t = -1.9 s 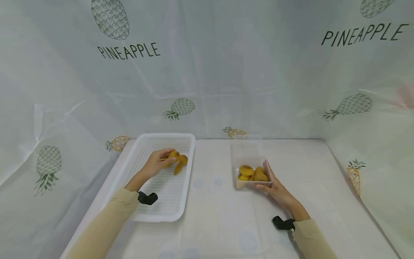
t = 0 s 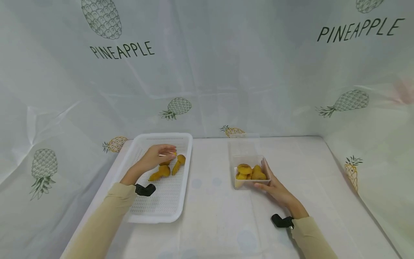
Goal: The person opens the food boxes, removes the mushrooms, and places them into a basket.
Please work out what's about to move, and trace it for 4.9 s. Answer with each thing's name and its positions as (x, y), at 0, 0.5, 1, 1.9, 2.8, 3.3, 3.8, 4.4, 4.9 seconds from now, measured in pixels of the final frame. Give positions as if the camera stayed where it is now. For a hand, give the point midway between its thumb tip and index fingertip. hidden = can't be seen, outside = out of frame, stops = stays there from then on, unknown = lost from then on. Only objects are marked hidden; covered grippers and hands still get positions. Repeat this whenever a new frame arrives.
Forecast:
yellow mushroom with flat cap: (245, 170) (245, 170) (245, 170) (245, 170) (248, 171) (250, 170) (245, 163) (220, 155) (191, 157)
left hand: (175, 153) (202, 150) (226, 156) (253, 169) (255, 174) (257, 171) (251, 156) (223, 146) (193, 148)

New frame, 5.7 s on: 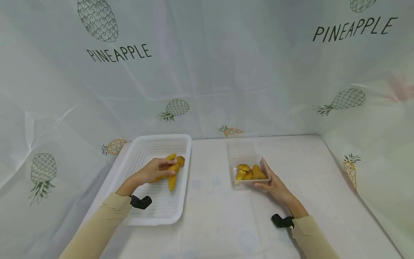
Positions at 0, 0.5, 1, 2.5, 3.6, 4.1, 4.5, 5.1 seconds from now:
yellow mushroom with flat cap: (173, 177) (174, 184) stops
left hand: (174, 170) (178, 178) (180, 179) (220, 153) (260, 173) (261, 178) stops

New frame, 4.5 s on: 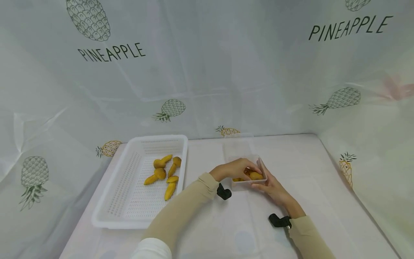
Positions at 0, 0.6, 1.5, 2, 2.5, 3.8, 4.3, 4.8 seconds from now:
small yellow mushroom with brown cap: (256, 175) (256, 174) (251, 162) (233, 153) (200, 147) (148, 155) (150, 155) (151, 158)
left hand: (259, 180) (261, 178) (256, 161) (236, 152) (203, 145) (148, 153) (149, 154) (153, 156)

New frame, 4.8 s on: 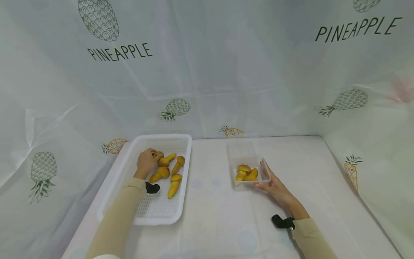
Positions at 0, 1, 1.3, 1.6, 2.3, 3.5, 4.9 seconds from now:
thick yellow mushroom with brown cap: (252, 176) (252, 176) (252, 176) (252, 176) (252, 176) (252, 176) (257, 168)
left hand: (158, 155) (165, 139) (183, 137) (206, 138) (247, 160) (257, 180) (260, 174)

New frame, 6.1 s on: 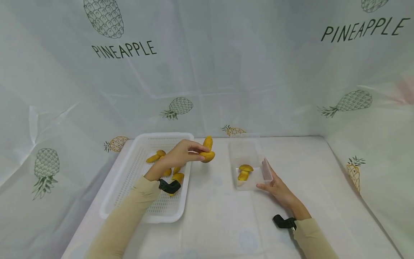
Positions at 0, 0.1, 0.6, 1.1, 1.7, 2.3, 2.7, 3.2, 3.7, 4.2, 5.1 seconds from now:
thick yellow mushroom with brown cap: (207, 150) (200, 150) (175, 160) (166, 175) (165, 185) stops
left hand: (207, 156) (200, 157) (174, 169) (163, 183) (161, 192) (164, 180) (187, 162) (215, 155) (245, 163) (254, 166) (255, 171)

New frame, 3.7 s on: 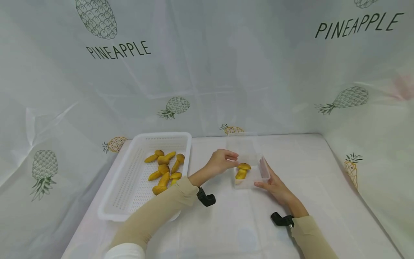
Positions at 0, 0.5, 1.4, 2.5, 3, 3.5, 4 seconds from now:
yellow mushroom with wide brown cap: (243, 170) (243, 172) (247, 169) (252, 171) (253, 170) (251, 167) (245, 158)
left hand: (242, 161) (251, 164) (253, 170) (255, 171) (259, 170) (258, 163) (252, 153)

